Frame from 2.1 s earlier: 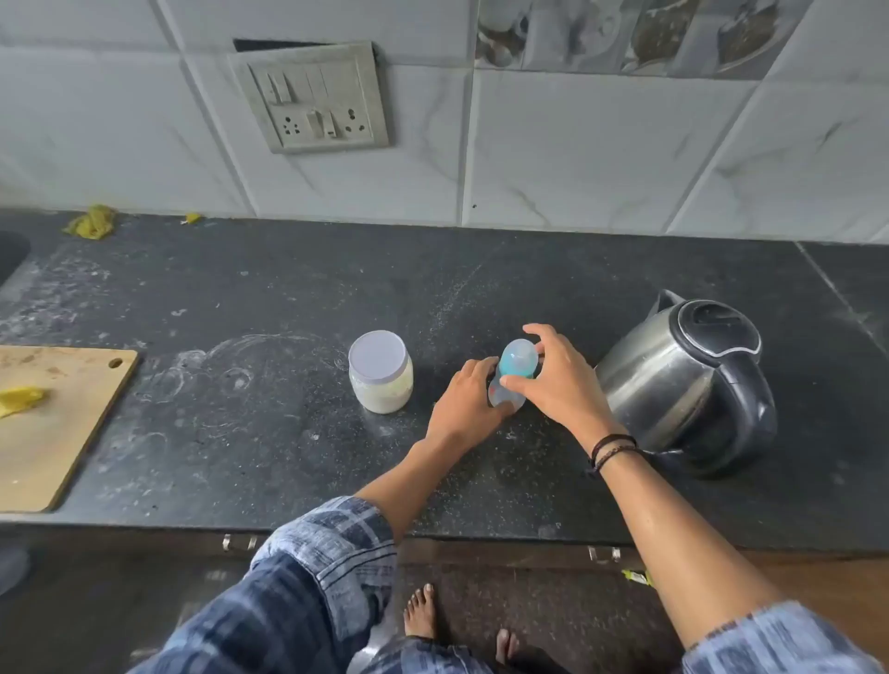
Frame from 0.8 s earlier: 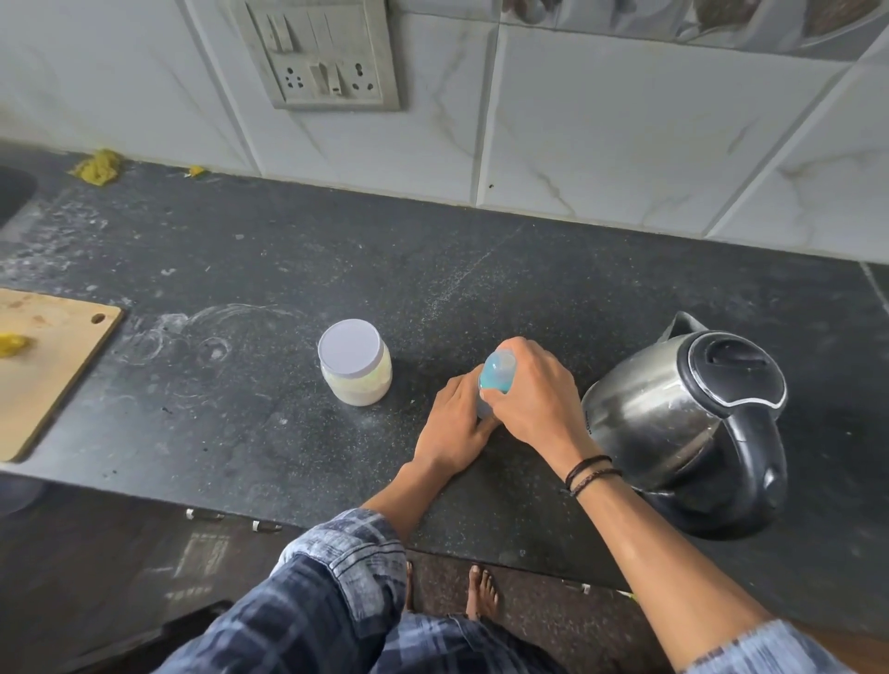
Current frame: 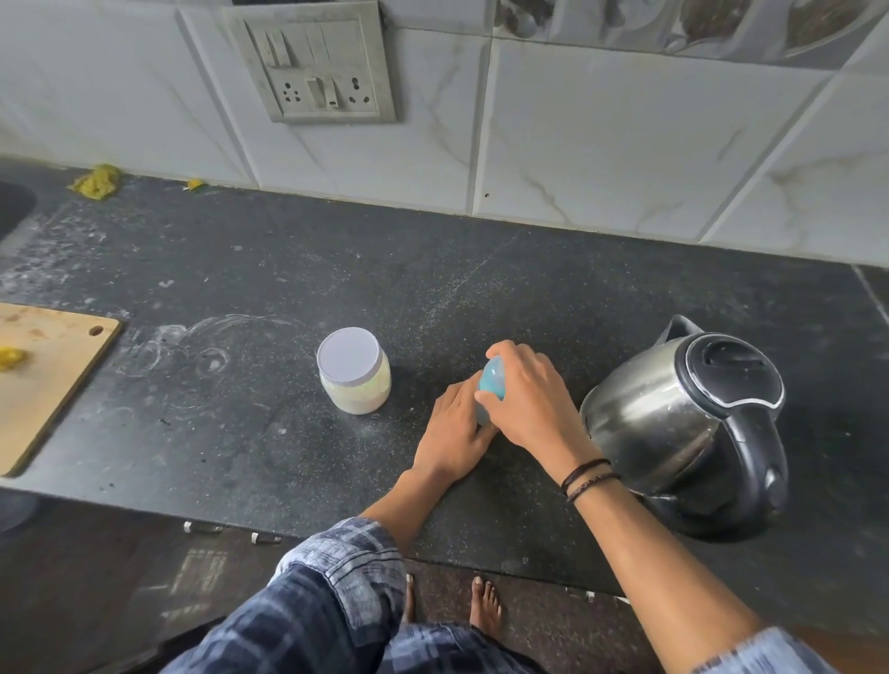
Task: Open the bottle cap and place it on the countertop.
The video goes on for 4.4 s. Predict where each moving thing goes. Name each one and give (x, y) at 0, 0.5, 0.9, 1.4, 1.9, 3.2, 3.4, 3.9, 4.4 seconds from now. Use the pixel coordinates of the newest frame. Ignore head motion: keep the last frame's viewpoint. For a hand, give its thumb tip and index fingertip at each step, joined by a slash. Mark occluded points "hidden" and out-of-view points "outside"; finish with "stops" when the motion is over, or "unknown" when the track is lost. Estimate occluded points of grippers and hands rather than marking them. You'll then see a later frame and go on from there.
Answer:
right hand: (480, 389)/(492, 353) (481, 391)/(489, 348) (480, 392)/(483, 347) (477, 394)/(483, 347) (482, 399)/(483, 338) (478, 388)/(486, 334) (480, 395)/(484, 338) (483, 394)/(491, 340) (476, 400)/(491, 338)

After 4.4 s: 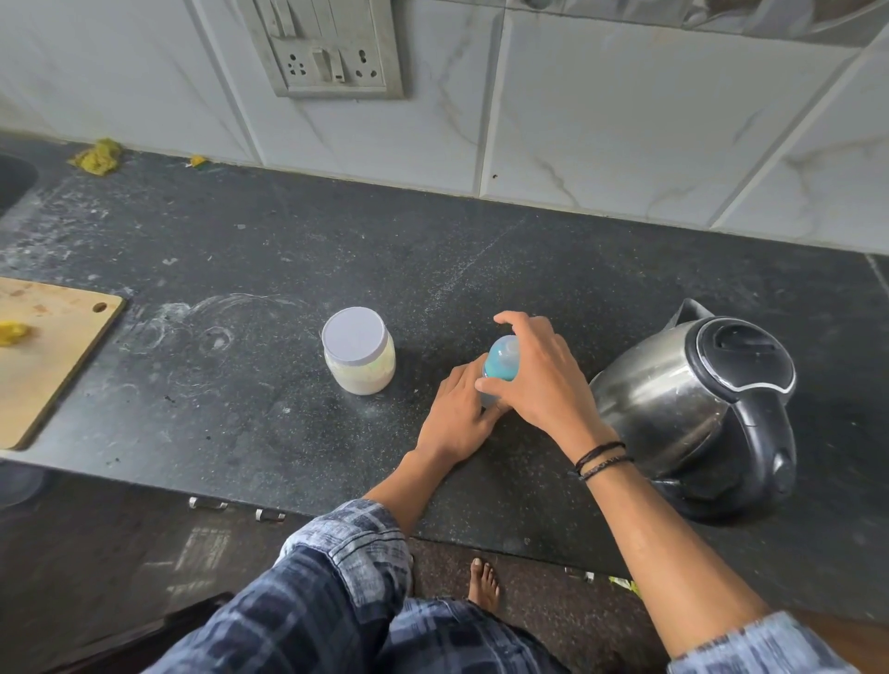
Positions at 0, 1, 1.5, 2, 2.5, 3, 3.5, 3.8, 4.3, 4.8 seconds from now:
clear baby bottle: (488, 393) (489, 395) (488, 397) (488, 392) (489, 392) (501, 381) stops
teal bottle cap with clear dome: (504, 359) (503, 358) (501, 359) (501, 359) (501, 360) (529, 331) (544, 333) (537, 343) (533, 351) (538, 359)
right hand: (481, 383)/(498, 320) (484, 381)/(492, 326) (485, 383)/(488, 327) (494, 380)/(487, 332) (492, 379)/(489, 330) (510, 355)/(514, 303) (538, 350)/(541, 314) (531, 361)/(533, 331) (529, 370)/(531, 335) (543, 335)/(544, 299)

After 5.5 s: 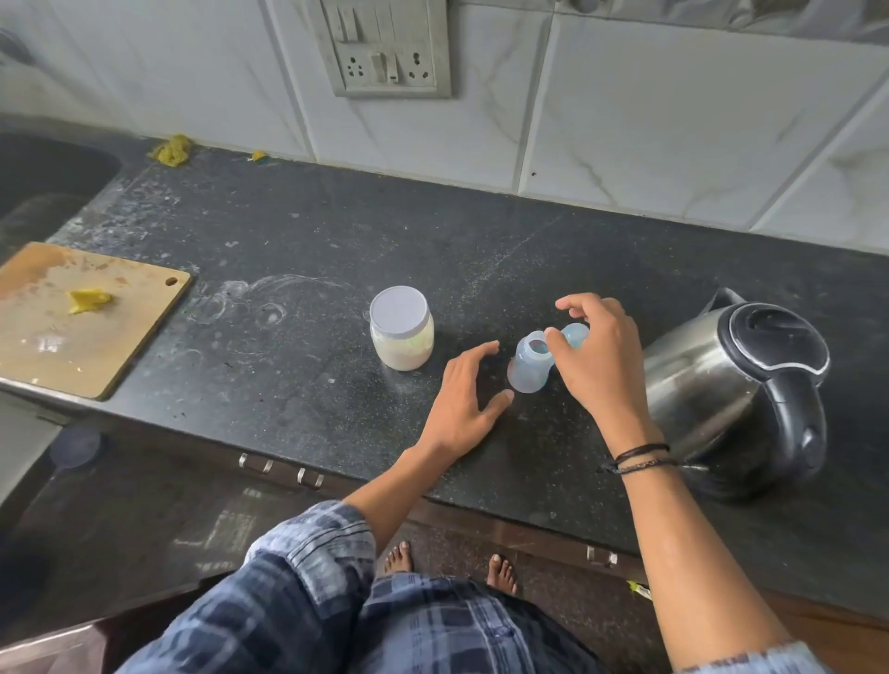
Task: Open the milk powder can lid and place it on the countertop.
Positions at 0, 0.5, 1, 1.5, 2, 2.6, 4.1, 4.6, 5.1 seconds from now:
left hand: (507, 391)/(493, 347) (394, 361)/(373, 331) (411, 358)/(352, 297) (434, 351)/(393, 297) (429, 358)/(392, 296) (425, 357)/(396, 299) (425, 357)/(395, 308) stops
right hand: (554, 335)/(556, 310) (434, 317)/(438, 292) (389, 325)/(402, 284) (377, 336)/(402, 283) (378, 335)/(407, 289) (381, 336)/(406, 297) (387, 340)/(398, 293) (417, 338)/(379, 309) (386, 347)/(390, 298)

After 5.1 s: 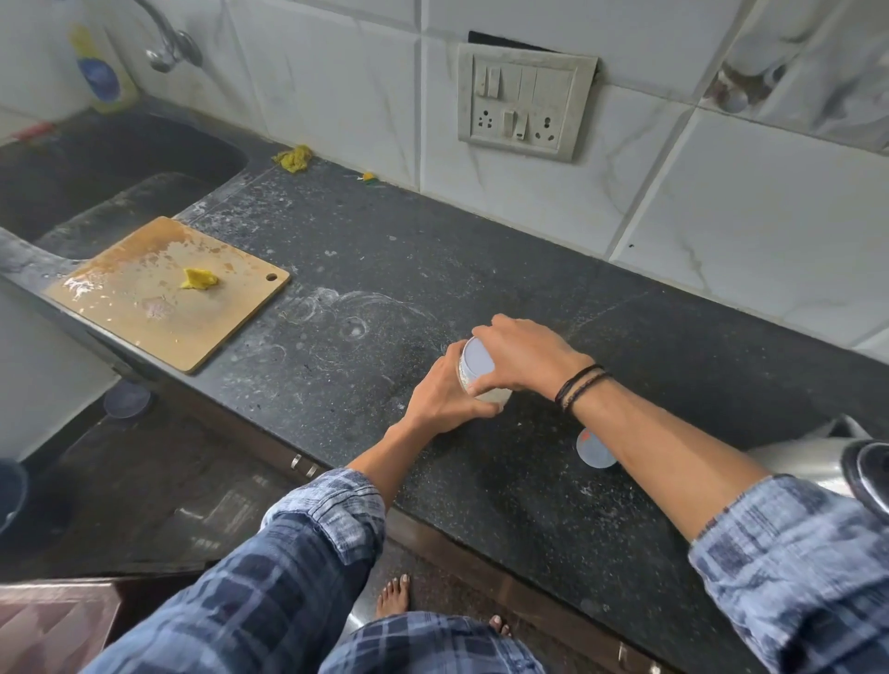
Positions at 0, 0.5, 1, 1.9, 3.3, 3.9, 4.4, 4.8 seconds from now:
right hand: (470, 390)/(481, 342) (511, 384)/(464, 345) (484, 385)/(481, 344) (504, 387)/(475, 332) (482, 385)/(476, 334) (494, 394)/(456, 341) (466, 389)/(469, 321) (477, 382)/(470, 336)

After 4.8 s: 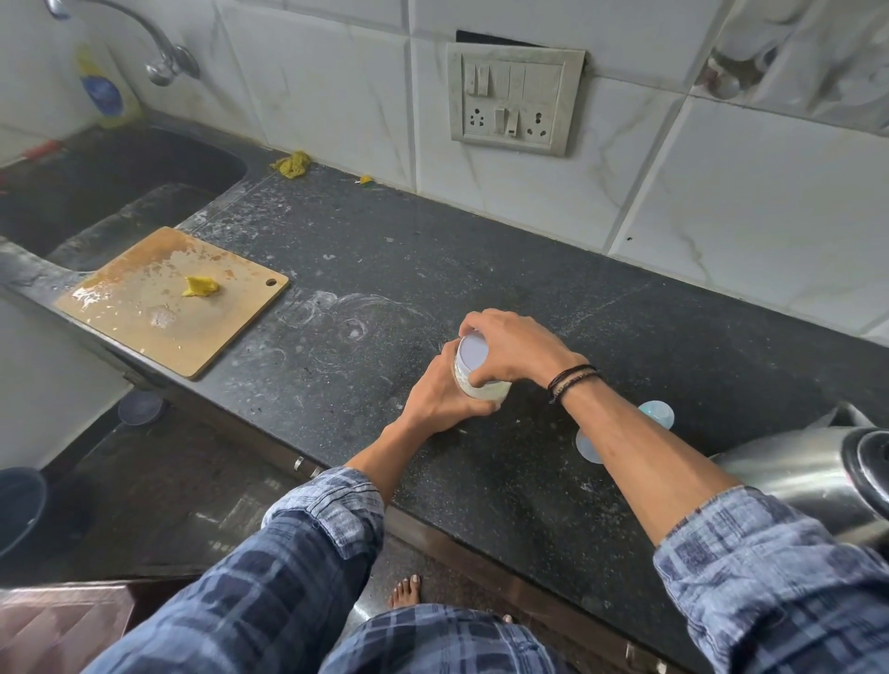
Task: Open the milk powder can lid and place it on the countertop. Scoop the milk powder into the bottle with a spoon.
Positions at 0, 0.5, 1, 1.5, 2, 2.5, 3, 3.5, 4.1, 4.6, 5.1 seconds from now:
round lavender jar lid: (476, 350) (528, 323) (527, 432) (516, 450) stops
left hand: (498, 403)/(480, 357) (498, 404)/(484, 348) (499, 406)/(482, 347) (500, 407)/(480, 347) (501, 405)/(483, 345) (505, 411)/(475, 344) (507, 414)/(474, 342) (507, 420)/(480, 345) (507, 415)/(477, 342) (508, 408)/(477, 341) (508, 408)/(475, 340)
right hand: (471, 379)/(464, 334) (502, 340)/(528, 295) (500, 449)/(535, 410) (500, 480)/(530, 435) (513, 369)/(513, 370) (506, 356)/(503, 342) (510, 346)/(504, 346) (509, 363)/(512, 362) (492, 374)/(498, 379) (499, 351)/(508, 355) (492, 364)/(503, 368)

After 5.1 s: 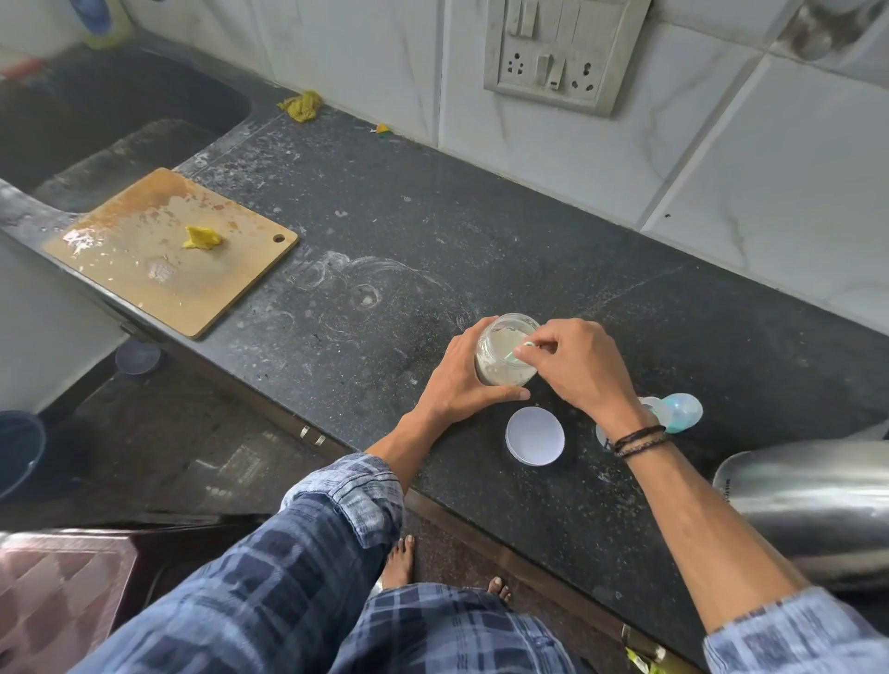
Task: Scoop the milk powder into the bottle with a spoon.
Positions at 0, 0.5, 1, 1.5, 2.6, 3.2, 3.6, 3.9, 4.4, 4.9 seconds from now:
clear baby bottle: (621, 424) (621, 424) (621, 424) (621, 424) (621, 424) (621, 424) (637, 423) (641, 423) stops
small pale green scoop: (517, 354) (519, 350) (519, 350) (524, 347) (584, 337) (700, 407) (693, 414) (692, 413) (682, 417) (675, 420)
left hand: (531, 392)/(500, 317) (530, 394)/(501, 319) (529, 393)/(498, 322) (529, 389)/(501, 320) (518, 380)/(474, 324) (639, 458)/(616, 379) (638, 444)/(633, 393) (650, 444)/(631, 391) (656, 447)/(637, 394) (656, 450)/(637, 399)
right hand: (520, 346)/(530, 351) (530, 341)/(534, 341) (535, 341)/(537, 346) (544, 341)/(546, 353) (618, 349)/(605, 357) (737, 426)/(727, 439) (731, 424)/(720, 432) (727, 423)/(714, 431) (706, 433)/(707, 436) (700, 437)/(697, 428)

